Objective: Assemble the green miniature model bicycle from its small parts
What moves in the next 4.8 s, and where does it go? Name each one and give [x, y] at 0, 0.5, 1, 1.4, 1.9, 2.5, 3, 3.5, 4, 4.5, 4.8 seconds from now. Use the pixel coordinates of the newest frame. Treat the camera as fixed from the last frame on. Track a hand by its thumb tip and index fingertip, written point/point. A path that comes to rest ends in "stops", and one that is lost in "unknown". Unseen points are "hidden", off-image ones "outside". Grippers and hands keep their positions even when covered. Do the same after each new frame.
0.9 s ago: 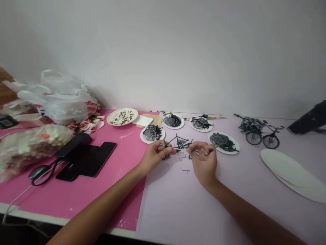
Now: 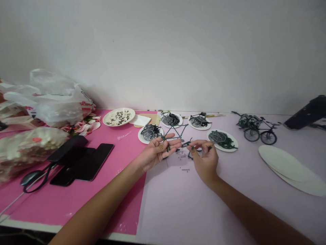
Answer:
green miniature bicycle frame: [175, 136] [176, 140] [176, 139] [178, 144] [175, 140] [175, 139] [175, 138] [177, 139] stops
small metal screwdriver: [202, 148] [201, 149] [200, 148] [196, 148] [194, 148] [196, 148] [193, 150] [191, 153] [191, 154] stops
left hand: [170, 142]/[174, 137] [173, 147]/[177, 141] [174, 146]/[177, 141] [179, 152]/[182, 147] [180, 148]/[178, 141] [174, 150]/[177, 142] [170, 151]/[176, 141] [169, 154]/[179, 142] [172, 154]/[179, 144] [171, 154]/[178, 145] [173, 154]/[178, 147]
right hand: [189, 146]/[203, 153] [190, 146]/[203, 156] [191, 146]/[202, 156] [187, 147]/[197, 156] [189, 147]/[200, 155] [188, 145]/[201, 153] [185, 147]/[198, 153] [182, 151]/[192, 156] [181, 151]/[195, 159] [182, 154]/[197, 164] [181, 155]/[196, 165]

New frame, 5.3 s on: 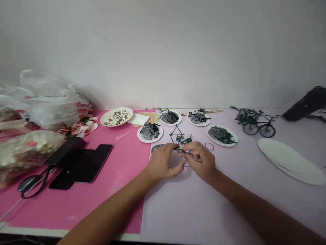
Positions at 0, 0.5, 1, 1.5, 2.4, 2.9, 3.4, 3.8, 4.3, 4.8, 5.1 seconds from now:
green miniature bicycle frame: [176, 135] [179, 143] [177, 140] [177, 140] [176, 143] [176, 148] [174, 152] [175, 153] [175, 153] [171, 152] [173, 155]
left hand: [183, 161]/[180, 147] [182, 156]/[180, 152] [178, 151]/[176, 153] [177, 153]/[176, 153] [176, 153]/[176, 153] [170, 148]/[172, 156] [163, 145]/[172, 162] [162, 150]/[175, 165] [160, 149]/[175, 164] [154, 145]/[172, 157] [157, 146]/[175, 161]
right hand: [184, 153]/[194, 163] [184, 156]/[194, 165] [181, 153]/[194, 164] [181, 152]/[191, 163] [182, 152]/[192, 163] [179, 157]/[195, 160] [183, 150]/[193, 158] [184, 150]/[193, 158] [183, 152]/[193, 162] [177, 157]/[191, 158] [173, 167]/[190, 162]

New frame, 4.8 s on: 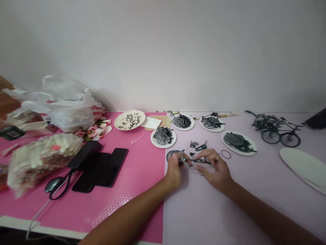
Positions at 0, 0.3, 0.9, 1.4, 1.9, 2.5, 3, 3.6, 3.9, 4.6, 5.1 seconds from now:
green miniature bicycle frame: [189, 160] [192, 164] [196, 169] [196, 169] [201, 161] [199, 161] [199, 160] [196, 154] [194, 152] [193, 150] [181, 140]
small metal screwdriver: [206, 161] [207, 165] [209, 171] hidden hidden hidden hidden [216, 155] [212, 151] [218, 150] [219, 145]
left hand: [173, 153]/[190, 165] [177, 155]/[193, 169] [186, 161]/[197, 174] [186, 161]/[196, 172] [195, 163]/[201, 156] [189, 159]/[199, 160] [192, 160]/[197, 159] [191, 154]/[190, 154] [189, 152]/[188, 150] [186, 145]/[187, 147] [179, 139]/[177, 141]
right hand: [195, 165]/[211, 168] [192, 175]/[211, 172] [193, 174]/[213, 176] [192, 173]/[213, 174] [197, 171]/[219, 176] [195, 170]/[216, 173] [195, 168]/[215, 171] [201, 158]/[213, 158] [201, 154]/[211, 158] [210, 156]/[216, 154] [214, 151]/[218, 151]

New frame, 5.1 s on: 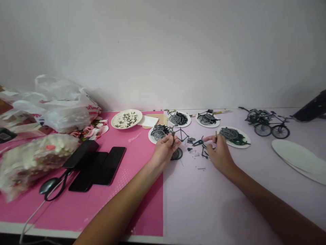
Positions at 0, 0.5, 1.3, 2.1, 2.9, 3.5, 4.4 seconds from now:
green miniature bicycle frame: [178, 135] [176, 136] [175, 137] [177, 137] [180, 141] [182, 143] [184, 148]
green bicycle frame side piece: [199, 143] [199, 143] [199, 143] [199, 143] [196, 146] [194, 149] [197, 150]
small metal screwdriver: [215, 139] [212, 137] [218, 137] [217, 142] [218, 146] stops
left hand: [176, 134]/[175, 137] [184, 141]/[179, 138] [182, 140]/[176, 139] [184, 141]/[177, 139] [191, 150]/[185, 144] [194, 156]/[191, 146] [196, 161]/[194, 148]
right hand: [210, 146]/[214, 144] [205, 140]/[211, 144] [213, 142]/[213, 144] [216, 157]/[217, 154] [204, 147]/[219, 153] [198, 152]/[216, 154] [196, 151]/[214, 154]

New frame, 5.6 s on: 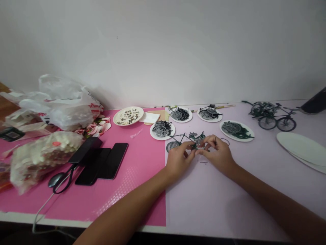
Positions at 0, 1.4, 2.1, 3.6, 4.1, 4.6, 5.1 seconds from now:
green miniature bicycle frame: [183, 141] [180, 138] [181, 137] [188, 142] [189, 144] stops
small metal screwdriver: [210, 143] [203, 147] [199, 150] [210, 146] [205, 147] stops
left hand: [195, 151]/[194, 144] [187, 144]/[186, 138] [188, 145]/[187, 139] [191, 151]/[193, 145] [194, 154]/[196, 148] stops
right hand: [194, 149]/[212, 149] [196, 150]/[206, 154] [195, 151]/[197, 154] [206, 141]/[210, 148] [201, 146]/[204, 152] stops

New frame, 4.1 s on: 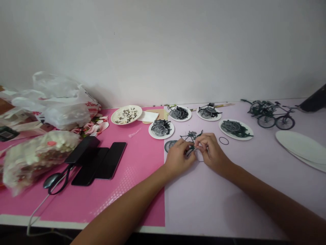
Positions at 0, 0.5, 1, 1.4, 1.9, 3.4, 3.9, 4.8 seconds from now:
left hand: [193, 153]/[195, 147] [194, 151]/[197, 148] [194, 151]/[197, 147] [195, 151]/[197, 147] [195, 151]/[197, 147] [123, 155]/[119, 162] [126, 153]/[124, 156] [200, 158]/[192, 142]
right hand: [200, 145]/[203, 151] [199, 144]/[202, 149] [198, 144]/[203, 149] [199, 144]/[204, 149] [199, 144]/[205, 148] [201, 143]/[206, 146] [202, 143]/[209, 146] [200, 145]/[202, 147]

